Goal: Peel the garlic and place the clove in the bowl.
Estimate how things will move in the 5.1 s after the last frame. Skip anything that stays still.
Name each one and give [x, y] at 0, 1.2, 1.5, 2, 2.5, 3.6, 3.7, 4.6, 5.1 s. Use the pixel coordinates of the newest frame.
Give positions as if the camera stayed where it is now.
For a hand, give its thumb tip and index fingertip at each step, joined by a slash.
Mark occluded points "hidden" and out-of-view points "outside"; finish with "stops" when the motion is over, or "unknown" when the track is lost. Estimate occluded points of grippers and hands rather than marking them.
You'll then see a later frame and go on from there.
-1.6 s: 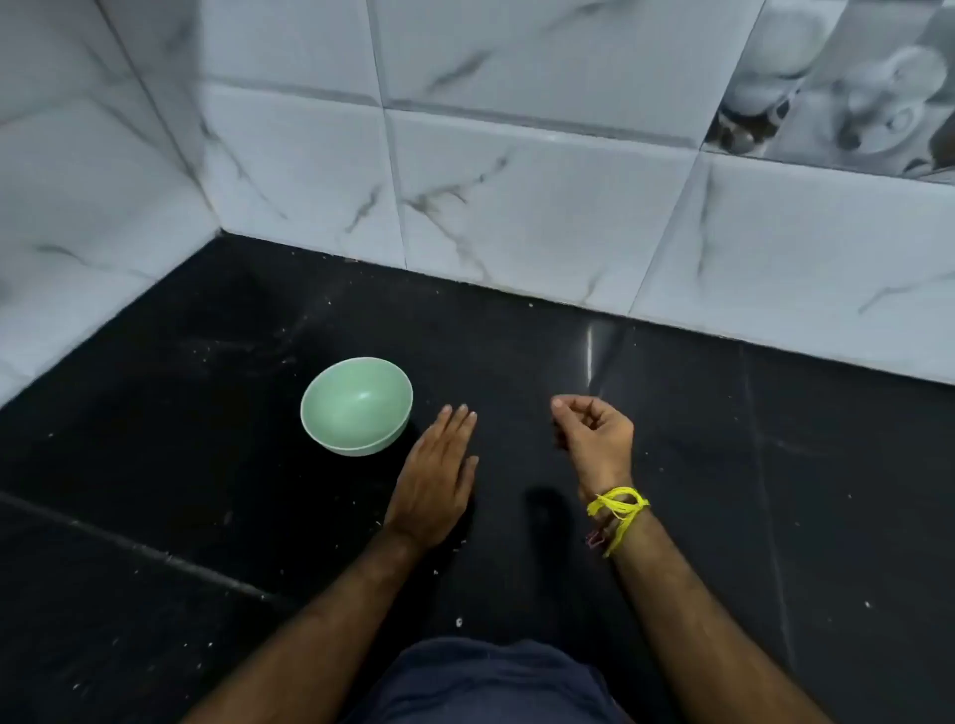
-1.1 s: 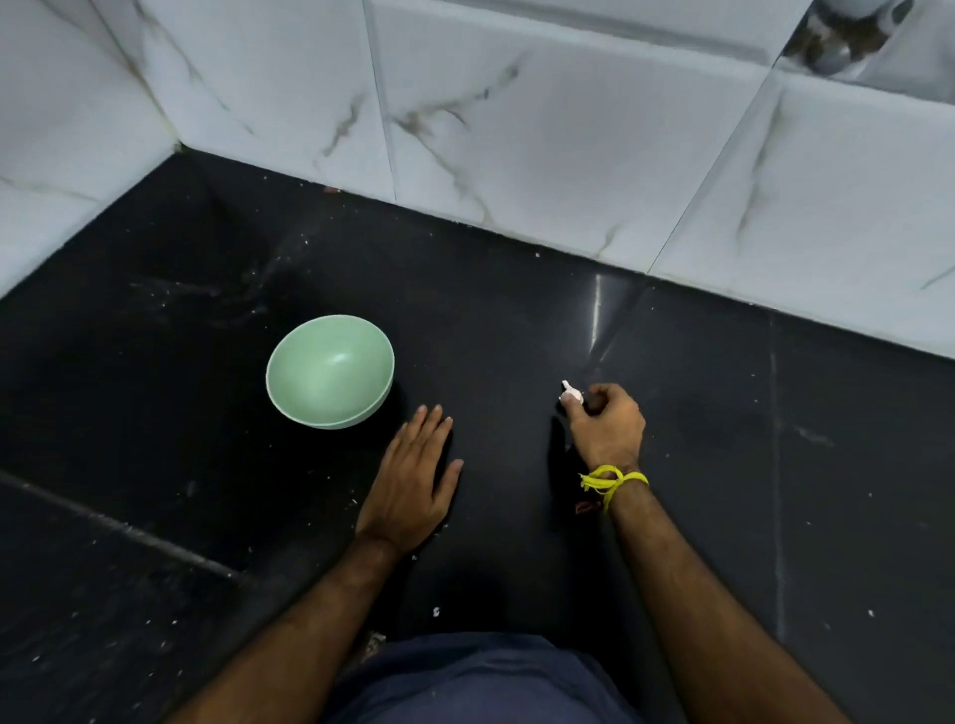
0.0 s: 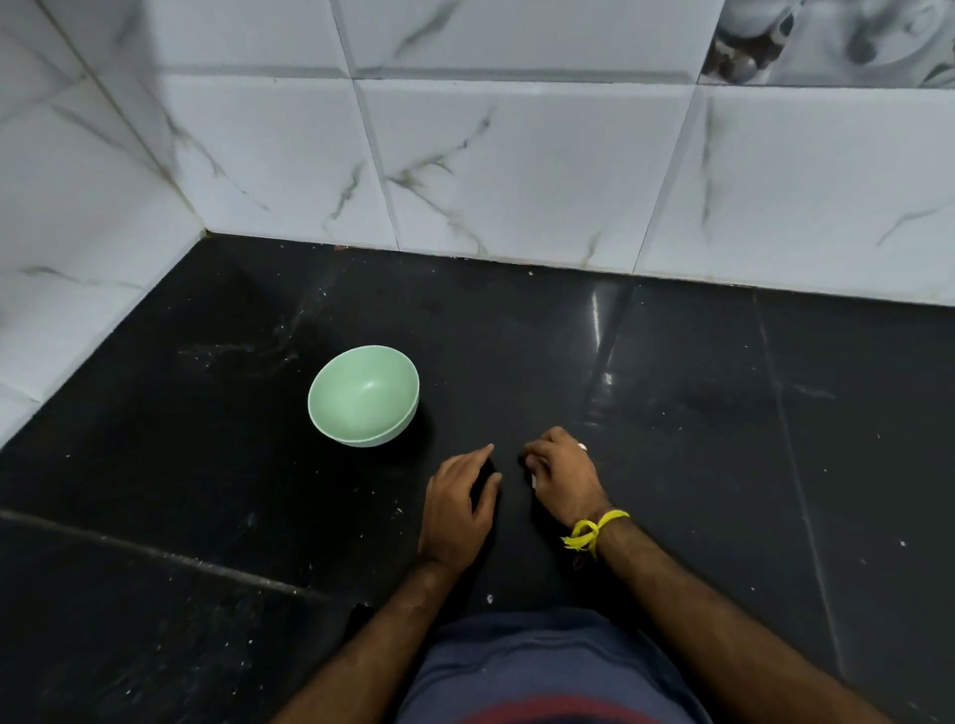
small white garlic bulb: hidden [515, 465] [510, 472] [510, 467] [501, 476] [503, 484] [503, 485] [507, 490] [511, 484]
left hand: [496, 475]/[491, 450] [489, 485]/[489, 458] [486, 470]/[484, 452] [507, 479]/[502, 460] [512, 496]/[500, 473] [505, 489]/[494, 491] [503, 488]/[493, 492] [516, 491]/[498, 486] [520, 489]/[506, 484]
right hand: [532, 458]/[521, 461] [511, 470]/[513, 461] [506, 477]/[497, 461] [505, 472]/[503, 458] [505, 472]/[501, 461] [506, 474]/[495, 472] [508, 473]/[496, 472] [508, 473]/[505, 478] [512, 469]/[512, 481]

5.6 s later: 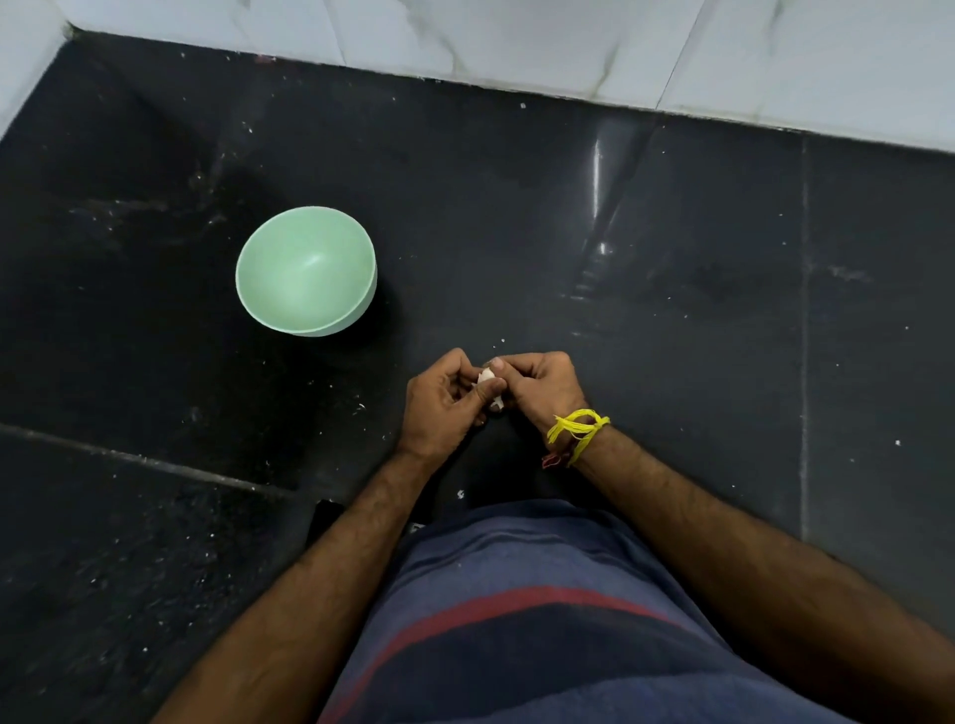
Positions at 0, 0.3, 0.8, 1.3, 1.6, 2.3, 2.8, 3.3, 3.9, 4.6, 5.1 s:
small white garlic bulb: [488, 381] [490, 379] [483, 379] [486, 387] [490, 383] [473, 367] [456, 376] hidden hidden hidden [453, 374]
left hand: [499, 380]/[472, 392] [498, 377]/[471, 390] [495, 391]/[482, 380] [496, 397]/[481, 390] [501, 390]/[481, 390] [480, 379]/[473, 357] [474, 378]/[459, 353] [494, 369]/[488, 363] [491, 353]/[491, 353] [477, 319]/[477, 303] [462, 378]/[453, 362]
right hand: [495, 362]/[488, 365] [498, 360]/[486, 366] [491, 360]/[483, 369] [492, 373]/[490, 376] [495, 360]/[489, 364] [500, 357]/[502, 359] [499, 367]/[501, 361] [493, 366]/[504, 353] [519, 346]/[526, 349] [544, 326]/[548, 339] [496, 358]/[492, 362]

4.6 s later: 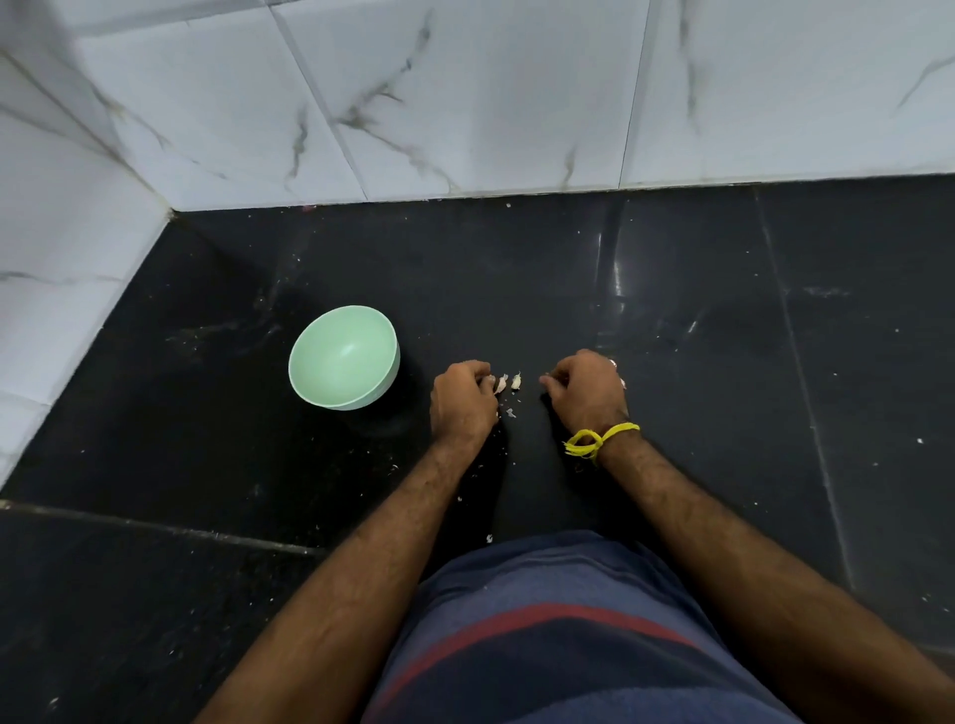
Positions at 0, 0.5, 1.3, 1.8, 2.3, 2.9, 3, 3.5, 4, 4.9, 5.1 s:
small white garlic bulb: hidden [471, 428] [487, 430] [491, 428] [487, 428] [482, 429] [483, 430] [476, 423] [465, 417] [483, 433] [482, 431]
left hand: [487, 376]/[486, 364] [480, 430]/[471, 418] [505, 431]/[479, 440] [495, 428]/[483, 436] [484, 422]/[487, 412] [502, 431]/[498, 425] [501, 430]/[496, 426] [495, 413]/[497, 406] [480, 406]/[472, 392] [490, 442]/[480, 431] [485, 440]/[476, 429]
right hand: [545, 374]/[551, 386] [506, 408]/[504, 412] [496, 415]/[488, 425] [496, 410]/[493, 432] [497, 425]/[494, 424] [499, 430]/[506, 424] [502, 430]/[508, 425] [521, 398]/[521, 398] [525, 376]/[523, 383] [487, 426]/[484, 426] [486, 424]/[480, 423]

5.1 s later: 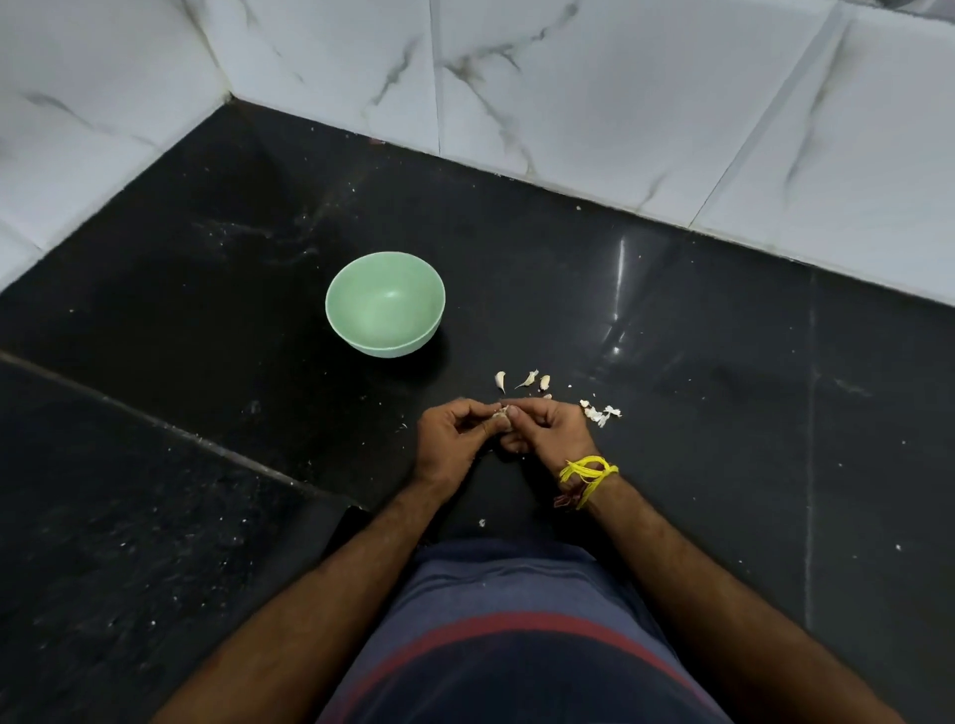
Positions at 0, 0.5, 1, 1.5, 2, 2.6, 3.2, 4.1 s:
left hand: [505, 428]/[499, 414] [502, 423]/[501, 415] [488, 411]/[494, 400] [512, 427]/[499, 421] [507, 419]/[500, 410] [502, 409]/[496, 417] [503, 404]/[496, 420] [503, 410]/[495, 392]

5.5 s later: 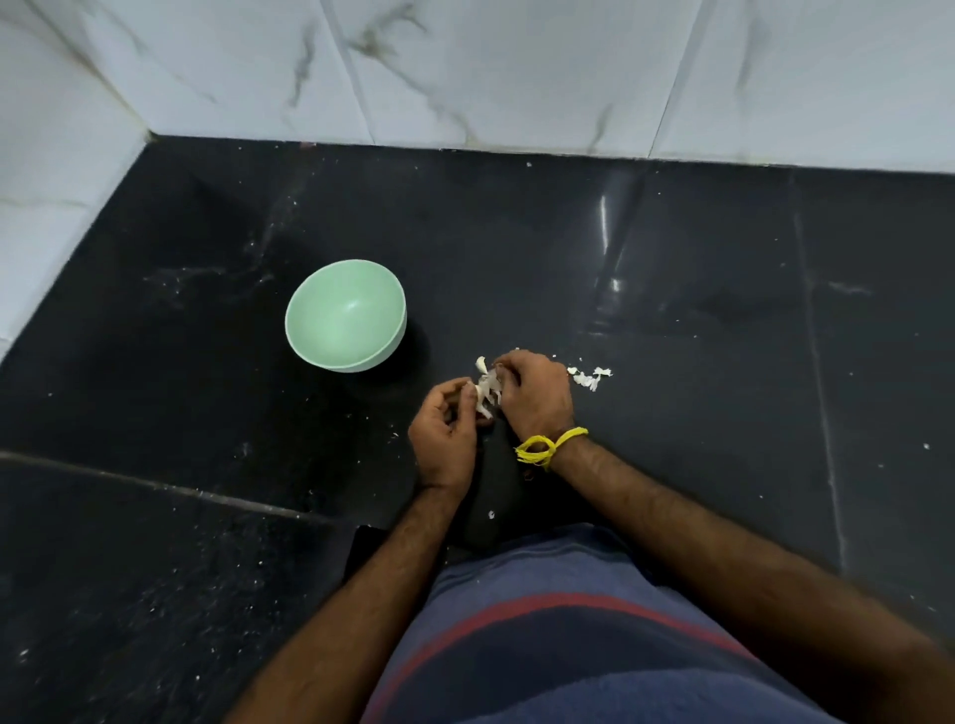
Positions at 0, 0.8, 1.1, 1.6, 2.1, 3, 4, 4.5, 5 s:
left hand: [466, 391]/[468, 385] [469, 392]/[473, 387] [477, 397]/[479, 391] [494, 406]/[483, 414] [480, 395]/[477, 391] [485, 396]/[485, 386] [488, 403]/[483, 401] [474, 396]/[475, 380] [487, 403]/[488, 399]
right hand: [499, 370]/[491, 371] [470, 385]/[482, 380] [481, 384]/[479, 390] [491, 383]/[497, 403] [499, 379]/[497, 392] [493, 386]/[488, 393] [494, 393]/[493, 402] [487, 402]/[485, 400] [497, 405]/[502, 393]

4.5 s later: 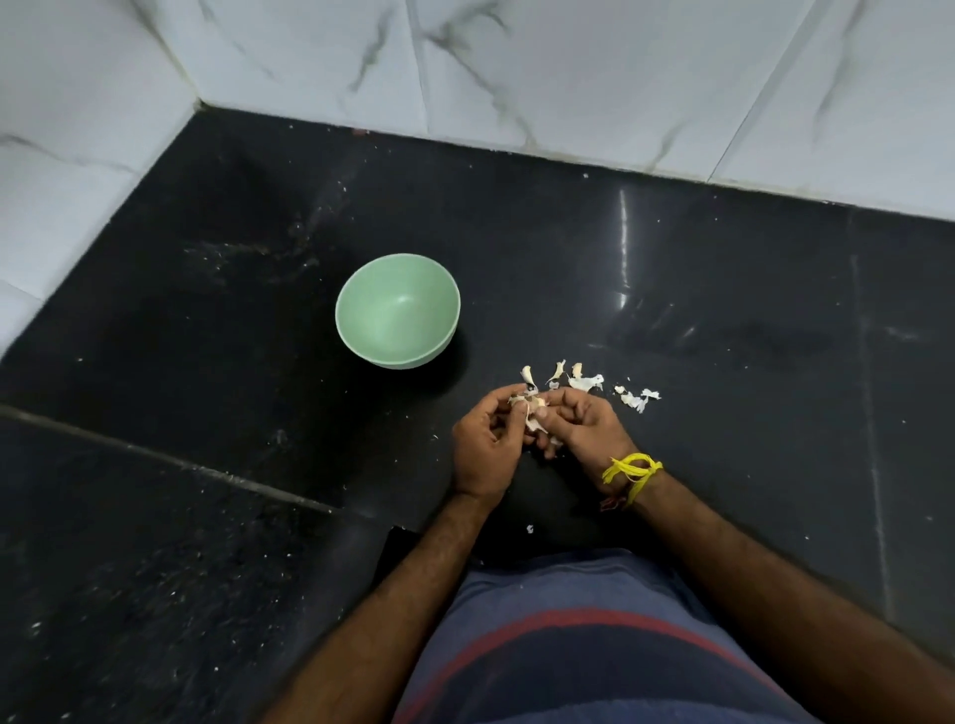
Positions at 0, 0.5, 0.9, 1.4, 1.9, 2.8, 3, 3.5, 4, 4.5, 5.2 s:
small white garlic bulb: [534, 411] [534, 405] [528, 405] [534, 402] [538, 406] [539, 382] [533, 388] [547, 370] [554, 369] [550, 379] [554, 365]
left hand: [520, 405]/[522, 389] [533, 414]/[535, 409] [526, 407]/[523, 393] [530, 411]/[531, 396] [528, 409]/[525, 398] [525, 363]/[533, 363] [526, 377]/[532, 361] [544, 378]/[538, 359] [549, 372]/[546, 367] [539, 376]/[545, 375] [543, 362]/[544, 348]
right hand: [534, 412]/[531, 410] [544, 417]/[551, 405] [543, 411]/[536, 402] [542, 410]/[536, 403] [542, 413]/[542, 406] [592, 372]/[584, 366] [574, 363]/[582, 378] [566, 367]/[564, 367] [554, 380]/[560, 375] [548, 387]/[552, 385] [564, 369]/[568, 363]

